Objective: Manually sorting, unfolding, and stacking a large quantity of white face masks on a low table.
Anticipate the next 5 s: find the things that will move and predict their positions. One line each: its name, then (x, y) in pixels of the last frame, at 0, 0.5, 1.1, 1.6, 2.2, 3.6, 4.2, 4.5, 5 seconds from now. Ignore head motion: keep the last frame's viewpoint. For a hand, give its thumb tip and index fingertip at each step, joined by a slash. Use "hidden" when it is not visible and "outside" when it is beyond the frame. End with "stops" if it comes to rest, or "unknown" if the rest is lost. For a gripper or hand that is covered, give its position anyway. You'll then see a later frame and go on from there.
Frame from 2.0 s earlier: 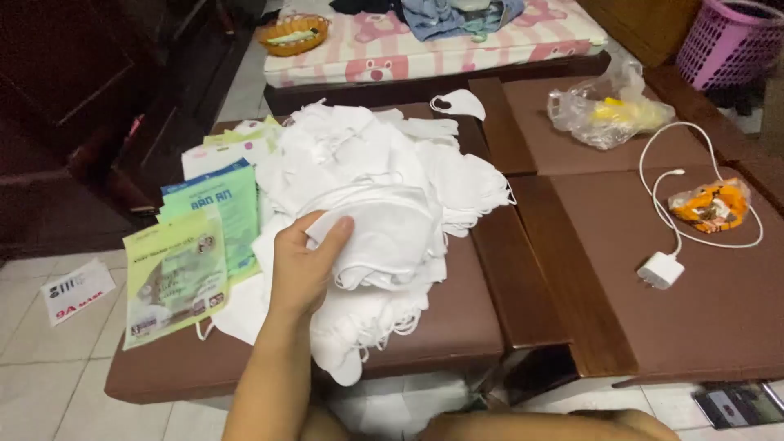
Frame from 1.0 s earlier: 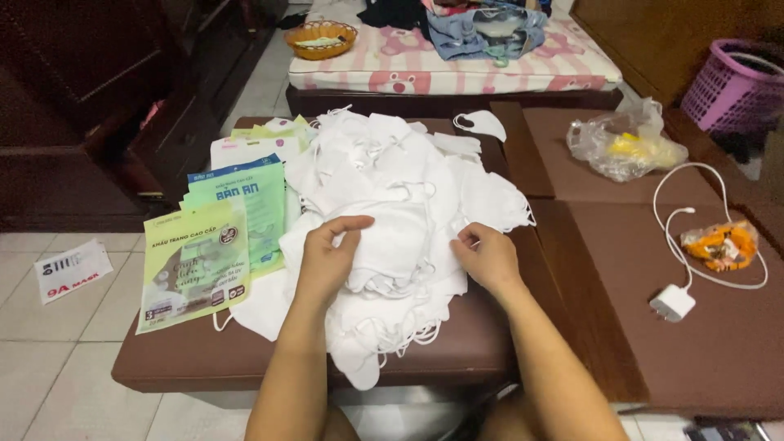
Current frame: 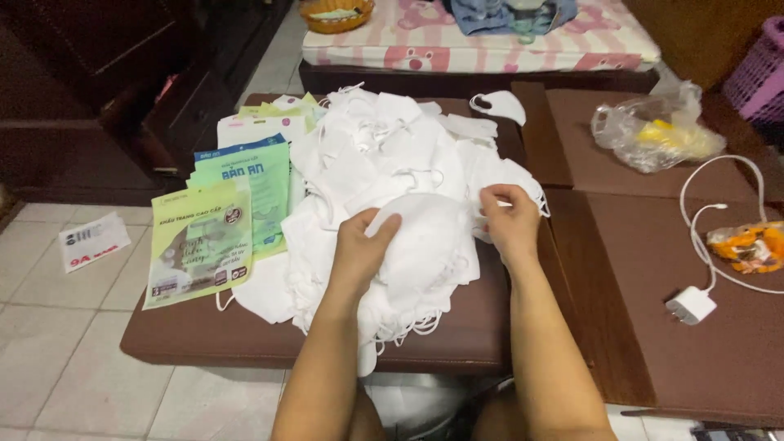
bunch of white face masks: (423, 243) (413, 249) (433, 268) (409, 250) (409, 252) (408, 251) (430, 266) (420, 253) (412, 249)
left hand: (395, 217)/(393, 218) (389, 222)/(390, 223) (425, 238)/(416, 238) (384, 227)/(375, 220) (393, 229)/(387, 227) (385, 225)/(377, 220) (421, 243)/(410, 241) (400, 228)/(387, 223) (387, 224)/(375, 217)
right hand: (480, 196)/(487, 194) (526, 175)/(528, 170) (459, 228)/(461, 225) (460, 248)/(474, 237) (547, 205)/(551, 199) (514, 219)/(516, 219) (465, 240)/(465, 236) (486, 227)/(485, 225) (468, 255)/(470, 244)

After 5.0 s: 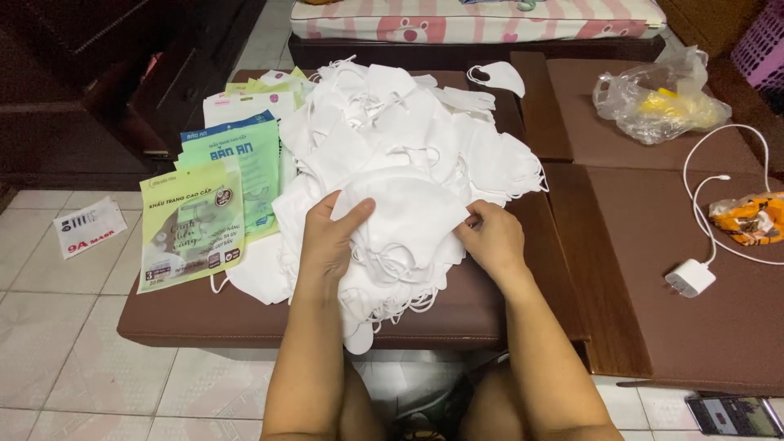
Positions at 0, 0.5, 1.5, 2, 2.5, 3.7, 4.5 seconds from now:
bunch of white face masks: (402, 224) (403, 221) (424, 245) (420, 229) (512, 183) (435, 211) (426, 219)
left hand: (374, 200)/(363, 192) (378, 200)/(366, 198) (413, 232)/(401, 213) (417, 231)/(412, 212) (398, 210)/(382, 187) (455, 236)/(417, 200) (420, 216)/(392, 184)
right hand: (462, 230)/(464, 219) (546, 183)/(550, 179) (434, 245)/(444, 203) (431, 234)/(432, 211) (532, 185)/(537, 169) (444, 239)/(468, 189) (438, 261)/(443, 236)

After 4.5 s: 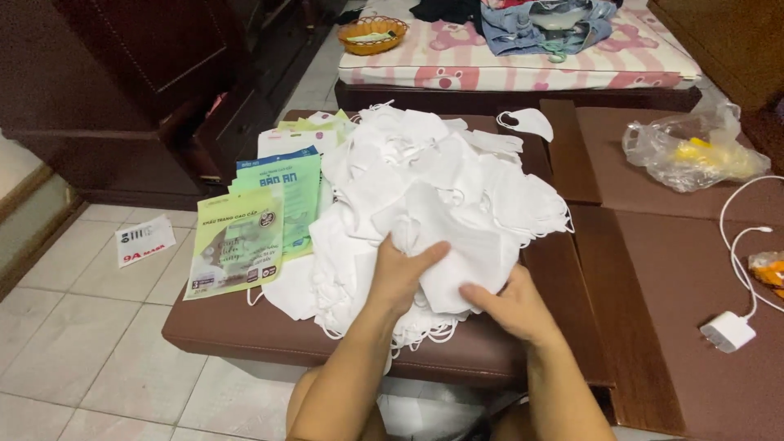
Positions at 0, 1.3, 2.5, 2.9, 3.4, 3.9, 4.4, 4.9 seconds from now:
bunch of white face masks: (456, 254) (449, 259) (451, 262) (455, 259) (448, 258) (447, 260) (463, 255) (528, 241)
left hand: (451, 250)/(425, 219) (438, 248)/(435, 228) (441, 253)/(434, 228) (440, 253)/(433, 228) (437, 250)/(432, 229) (434, 254)/(435, 236) (453, 250)/(432, 228) (230, 234)/(214, 227)
right hand: (465, 295)/(471, 272) (492, 284)/(492, 256) (502, 270)/(507, 243) (505, 270)/(517, 235) (490, 285)/(523, 229) (481, 302)/(509, 237) (471, 286)/(494, 251) (539, 265)/(551, 239)

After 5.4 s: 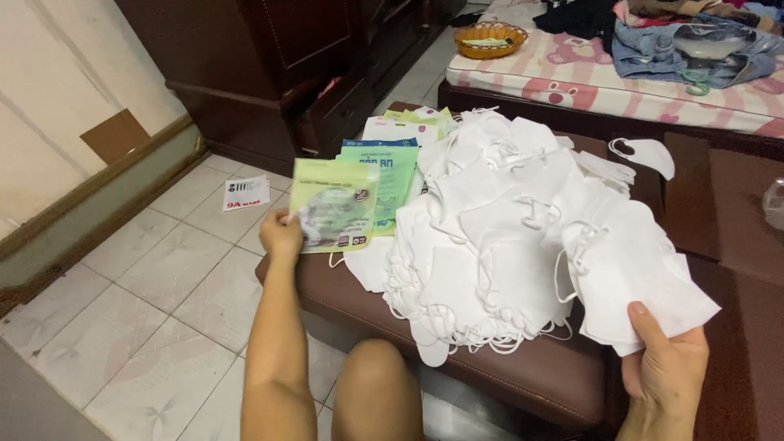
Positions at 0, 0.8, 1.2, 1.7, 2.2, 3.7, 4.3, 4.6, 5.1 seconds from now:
light green mask pouch: (334, 206) (536, 316) (555, 305) (541, 299) (599, 319) (680, 346) (703, 347) (711, 345) (709, 364)
bunch of white face masks: (635, 279) outside outside outside outside outside outside (709, 440) (661, 349)
left hand: (292, 221)/(287, 214) (546, 252)/(549, 252) (632, 388)/(617, 341) (578, 341)/(581, 329) (627, 387)/(634, 376) (689, 418)/(687, 390) (690, 407)/(716, 383) (713, 419)/(745, 393) outside
right hand: (640, 312)/(663, 290) outside outside outside outside outside outside outside outside/(718, 425)

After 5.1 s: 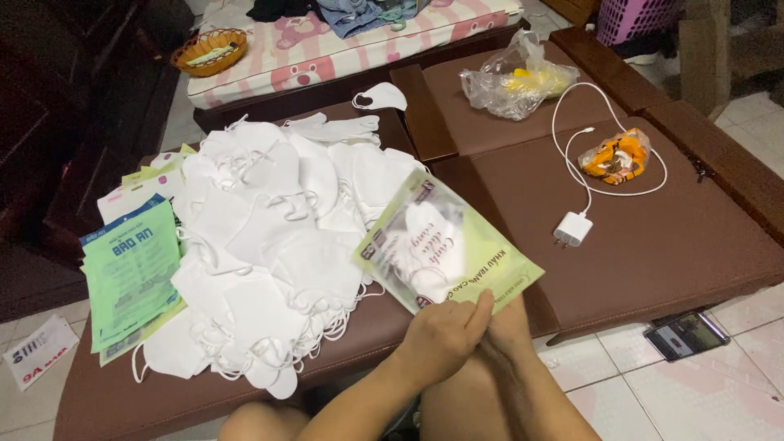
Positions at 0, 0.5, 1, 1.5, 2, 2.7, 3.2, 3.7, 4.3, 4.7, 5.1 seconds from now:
light green mask pouch: (443, 251) (463, 291) (438, 285) (431, 287) (438, 293) (482, 227) (451, 245) (425, 261) stops
small stack of white face masks: hidden hidden hidden hidden hidden hidden hidden hidden (316, 265) (286, 274) (242, 274)
left hand: (475, 320)/(488, 290) (459, 297)/(433, 223) (401, 257)/(403, 255) (401, 250)/(396, 253) (402, 253)/(400, 254) (384, 234)/(351, 214) (325, 242)/(316, 221) (248, 243)/(236, 224) (265, 263)/(261, 247) (260, 279)/(229, 238) (207, 291)/(228, 278)
right hand: (486, 298)/(483, 284) (472, 277)/(471, 258) (460, 258)/(479, 204) (441, 274)/(429, 258) (429, 312)/(429, 270) (512, 234)/(515, 220) (472, 245)/(481, 224) (394, 237)/(395, 206) (335, 266)/(339, 249) (307, 266)/(308, 249) (347, 266)/(345, 239)

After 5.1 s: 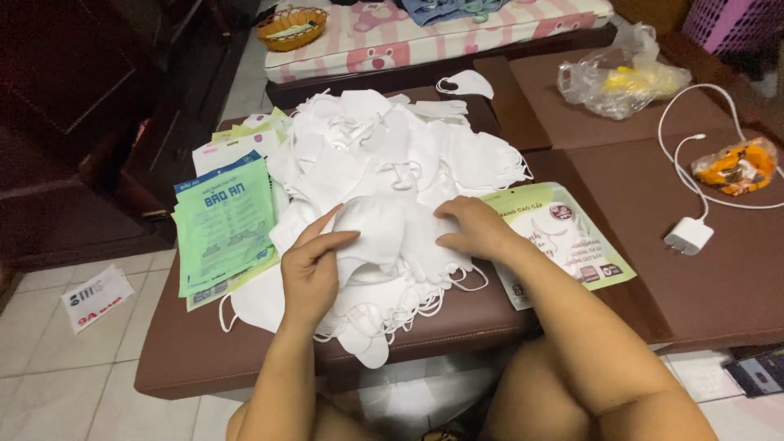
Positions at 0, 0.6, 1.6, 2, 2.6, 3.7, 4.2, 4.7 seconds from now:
small stack of white face masks: (368, 233) (372, 239) (348, 216) (408, 253) (389, 239) stops
left hand: (331, 246)/(357, 234) (335, 222)/(352, 211) (334, 218)/(334, 200) (392, 233)/(390, 221) (355, 226)/(347, 196) (369, 230)/(374, 233) stops
right hand: (443, 244)/(440, 217) (460, 220)/(456, 209) (464, 211)/(473, 202) (419, 246)/(423, 232) (448, 238)/(456, 223) (455, 234)/(462, 206) (471, 228)/(478, 209) (476, 248)/(478, 224)

